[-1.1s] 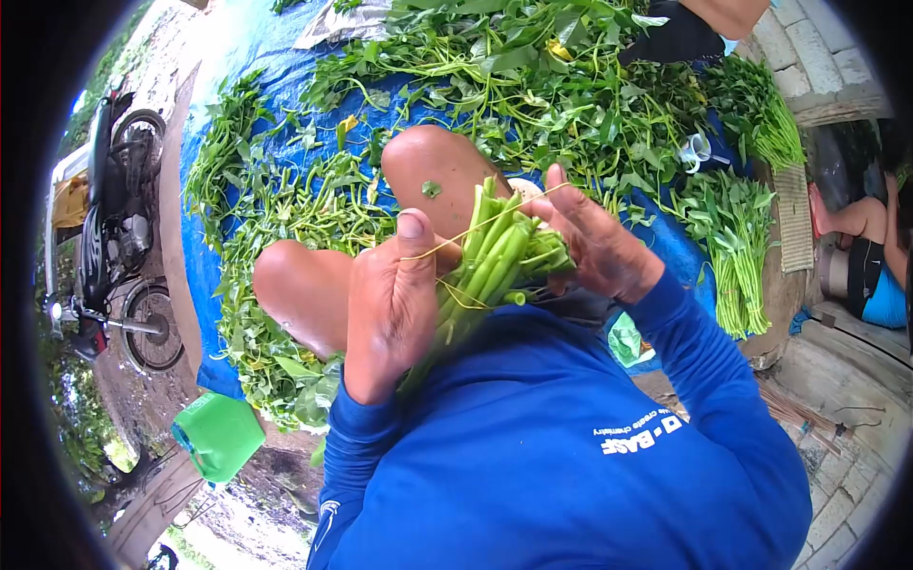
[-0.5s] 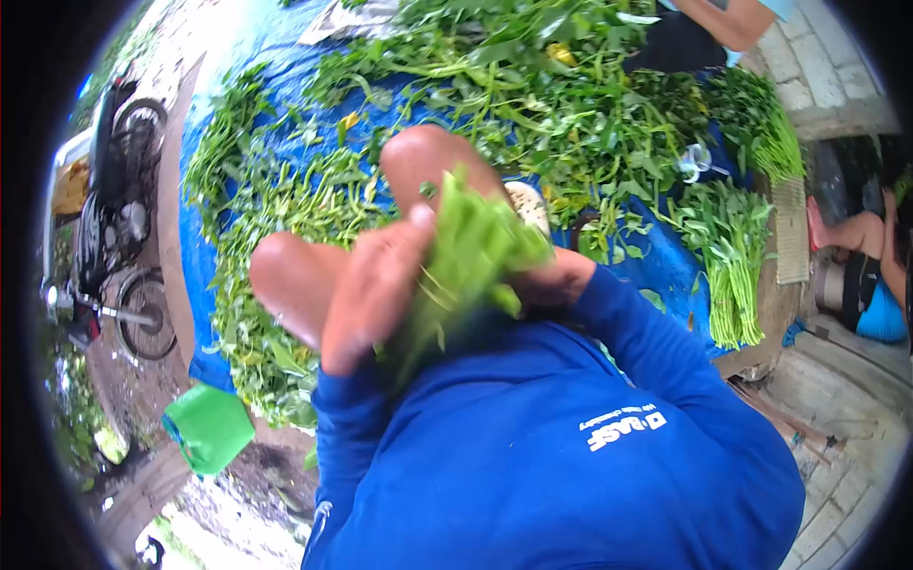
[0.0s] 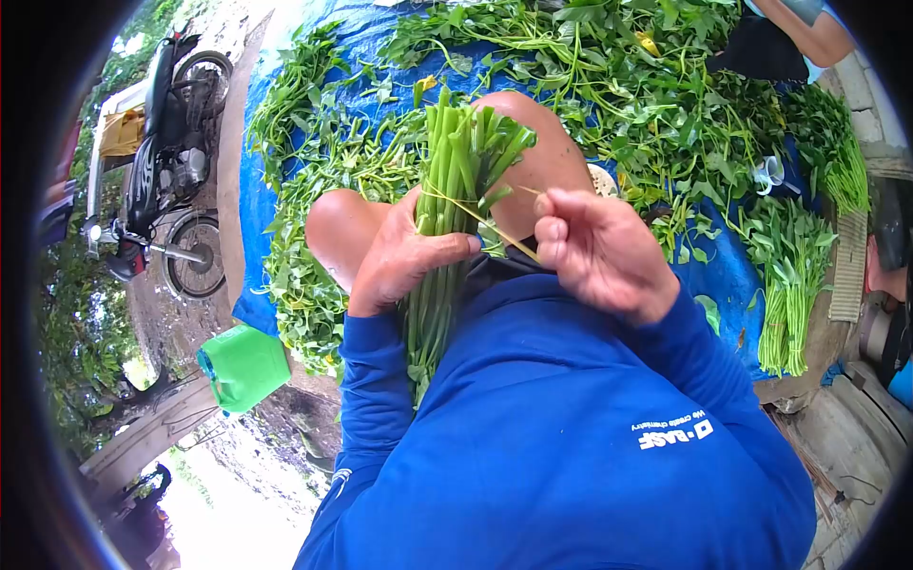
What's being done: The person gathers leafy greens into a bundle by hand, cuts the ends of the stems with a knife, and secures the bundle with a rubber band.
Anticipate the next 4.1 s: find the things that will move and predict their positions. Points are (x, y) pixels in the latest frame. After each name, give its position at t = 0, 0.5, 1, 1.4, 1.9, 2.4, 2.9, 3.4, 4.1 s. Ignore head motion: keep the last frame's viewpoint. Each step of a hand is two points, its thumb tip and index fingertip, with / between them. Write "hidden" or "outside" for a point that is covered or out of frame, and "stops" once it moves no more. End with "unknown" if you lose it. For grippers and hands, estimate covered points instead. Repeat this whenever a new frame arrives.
bundle of water spinach stems: (441, 242) (440, 248) (432, 254) (440, 258) (445, 245) (442, 242) (454, 239) (415, 249) (411, 261)
yellow rubber band: (471, 214) (442, 196) (434, 198) (452, 204) (471, 197) (455, 192) (466, 198) (410, 192) (400, 216)
left hand: (476, 244)/(472, 190) (465, 239)/(467, 197) (449, 245)/(463, 197) (460, 254)/(477, 203) (474, 248)/(485, 179) (472, 233)/(476, 169) (481, 245)/(480, 172) (430, 242)/(443, 191) (384, 259)/(450, 213)
right hand: (557, 191)/(547, 205) (526, 210)/(521, 199) (483, 200)/(471, 190) (507, 223)/(492, 221) (543, 222)/(536, 210) (530, 213)/(521, 196) (509, 132)/(507, 153) (447, 165)/(452, 174) (407, 189)/(391, 163)

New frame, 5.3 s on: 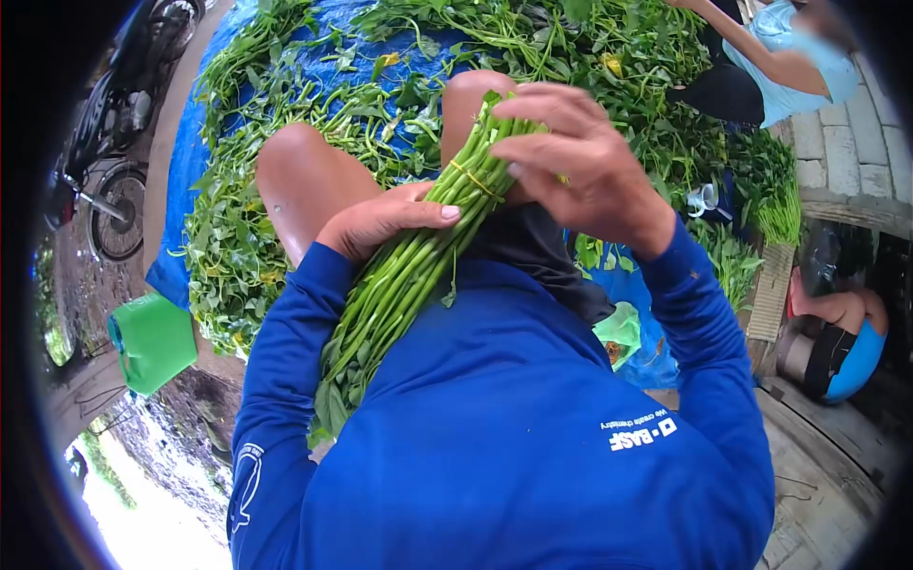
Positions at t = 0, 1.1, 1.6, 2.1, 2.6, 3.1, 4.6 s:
bundle of water spinach stems: (414, 256) hidden hidden hidden outside outside outside

